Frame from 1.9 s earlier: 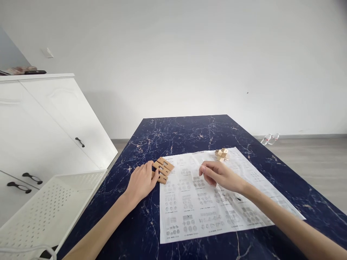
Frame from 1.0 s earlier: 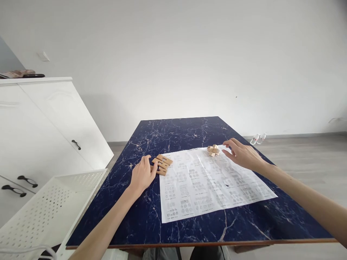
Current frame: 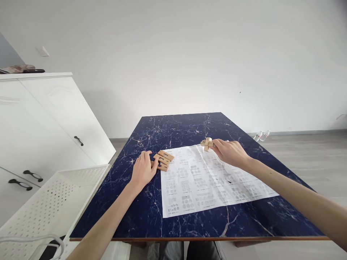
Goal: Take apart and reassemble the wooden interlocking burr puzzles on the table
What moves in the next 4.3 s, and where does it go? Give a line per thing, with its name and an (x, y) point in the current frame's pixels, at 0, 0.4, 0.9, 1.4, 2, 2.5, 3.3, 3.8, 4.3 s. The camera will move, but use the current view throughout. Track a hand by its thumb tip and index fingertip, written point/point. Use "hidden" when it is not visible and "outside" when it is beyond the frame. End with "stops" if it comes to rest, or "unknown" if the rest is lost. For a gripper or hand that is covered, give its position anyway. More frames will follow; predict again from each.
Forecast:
light wooden notched burr piece: (207, 144) (191, 156) (179, 168) (180, 169) (182, 167) (180, 167) (184, 170) stops
light wooden notched burr piece marked 3: (207, 144) (190, 157) (180, 166) (181, 168) stops
light wooden notched burr piece: (207, 144) (191, 156) (179, 167) (181, 168) (181, 166) (181, 165) (184, 170) stops
left hand: (156, 159)/(153, 154) (176, 171)/(173, 151) (186, 179)/(182, 156) (187, 181)/(181, 158) (186, 178)/(180, 156) (187, 173)/(180, 158) (185, 180)/(183, 159) (188, 180)/(183, 158) (185, 174)/(186, 156)
right hand: (213, 147)/(214, 147) (196, 159)/(196, 158) (186, 169)/(184, 166) (185, 171)/(185, 173) (186, 168)/(187, 172) (185, 167)/(187, 168) (187, 166)/(187, 171) (186, 161)/(189, 172) (186, 158)/(193, 171)

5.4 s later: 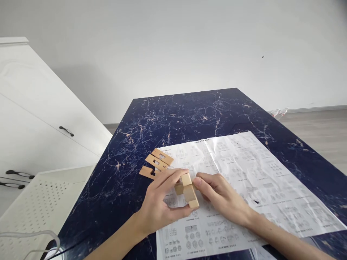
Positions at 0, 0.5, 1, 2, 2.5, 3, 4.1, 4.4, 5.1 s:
light wooden notched burr piece: (190, 191) (188, 190) (187, 190) (186, 193) (187, 193) (187, 193) (186, 193) (185, 193) (175, 182)
light wooden notched burr piece marked 3: (187, 188) (187, 189) (187, 188) (186, 190) (187, 191) (187, 190) (186, 190) (187, 191) (200, 168)
light wooden notched burr piece: (189, 193) (183, 193) (183, 192) (184, 193) (183, 193) (184, 194) (183, 195) (185, 193) (204, 163)
left hand: (195, 205)/(190, 173) (192, 204)/(188, 174) (194, 206)/(187, 174) (195, 207)/(186, 177) (195, 208)/(187, 179) (194, 205)/(187, 177) (193, 207)/(187, 178) (190, 207)/(184, 178) (184, 195)/(175, 168)
right hand: (193, 177)/(209, 195) (192, 182)/(213, 196) (192, 181)/(209, 195) (191, 181)/(208, 195) (191, 184)/(209, 197) (191, 184)/(210, 196) (190, 187)/(209, 197) (191, 183)/(209, 198) (206, 161)/(223, 181)

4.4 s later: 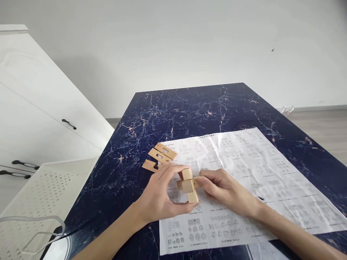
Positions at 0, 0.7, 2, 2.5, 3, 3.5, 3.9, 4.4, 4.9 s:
light wooden notched burr piece: (190, 186) (181, 175) (172, 168) stops
light wooden notched burr piece marked 3: (190, 184) (204, 162) (195, 182) (194, 183) (191, 199) (188, 206) (187, 208) (193, 173) (190, 166)
light wooden notched burr piece: (188, 186) (208, 157) (188, 188) (185, 187) (184, 187) (184, 191) (183, 193) (187, 200) (182, 197)
left hand: (193, 200)/(188, 172) (187, 188)/(178, 161) (195, 199)/(192, 179) (191, 191)/(188, 185) (191, 184)/(183, 191) (192, 184)/(178, 195) (191, 182)/(177, 197) (191, 195)/(183, 199) (181, 181)/(170, 190)
right hand: (196, 177)/(213, 192) (211, 155)/(228, 175) (197, 182)/(215, 191) (195, 183)/(215, 192) (196, 200)/(214, 205) (197, 207)/(208, 213) (201, 210)/(197, 209) (205, 177)/(203, 181) (197, 171)/(200, 173)

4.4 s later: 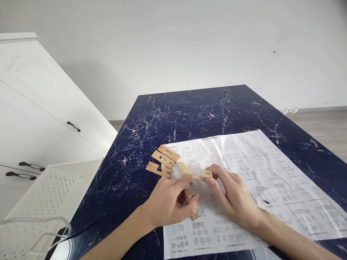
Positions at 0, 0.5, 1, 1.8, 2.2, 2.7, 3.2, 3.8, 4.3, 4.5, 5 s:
light wooden notched burr piece marked 3: (197, 176) (193, 169) (186, 178) stops
left hand: (195, 198)/(187, 202) (185, 183)/(175, 192) (188, 184)/(184, 192) (191, 191)/(184, 205) stops
right hand: (209, 179)/(207, 183) (201, 173)/(204, 175) (196, 195)/(189, 198) (199, 195)/(203, 211) stops

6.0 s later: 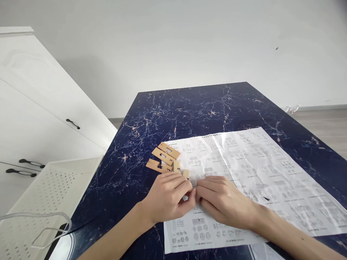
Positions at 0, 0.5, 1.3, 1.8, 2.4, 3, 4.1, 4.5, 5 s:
left hand: (192, 188)/(185, 202) (166, 157)/(170, 153) (170, 157)/(169, 146) (170, 157)/(166, 150) (171, 158)/(167, 155) (170, 157)/(165, 157) (171, 156)/(163, 162) (173, 158)/(162, 163) (173, 158)/(161, 164)

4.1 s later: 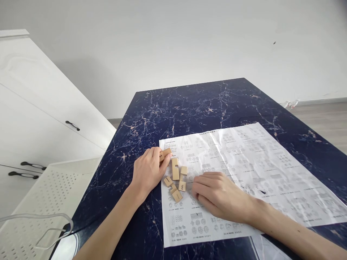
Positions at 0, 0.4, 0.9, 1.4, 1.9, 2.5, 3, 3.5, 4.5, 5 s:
light wooden notched burr piece: (175, 169) (175, 169) (175, 169) (175, 169) (175, 169) (175, 169) (175, 169) (175, 169) (175, 169) (169, 157)
light wooden notched burr piece marked 3: (183, 178) (183, 178) (183, 178) (183, 178) (179, 177) (179, 177) (180, 175) (180, 175) (180, 175) (174, 171)
set of flat slotted wooden puzzle pieces: (164, 155) (164, 156) (164, 156) (164, 156) (162, 156) (156, 163) (157, 174) (169, 196) (152, 172) (152, 168)
left hand: (169, 154)/(161, 160) (171, 156)/(160, 161) (171, 156)/(159, 162) (171, 156)/(159, 160) (166, 156)/(158, 157) (163, 146)/(157, 158) (170, 149)/(165, 173) (188, 176)/(184, 196) (168, 153)/(164, 167) (166, 147)/(165, 160)
right hand: (196, 188)/(199, 201) (196, 188)/(200, 202) (196, 188)/(200, 201) (196, 188)/(195, 197) (197, 188)/(195, 197) (196, 188)/(196, 198) (198, 190)/(184, 184) (197, 193)/(196, 204) (194, 185)/(187, 187) (192, 187)/(181, 181)

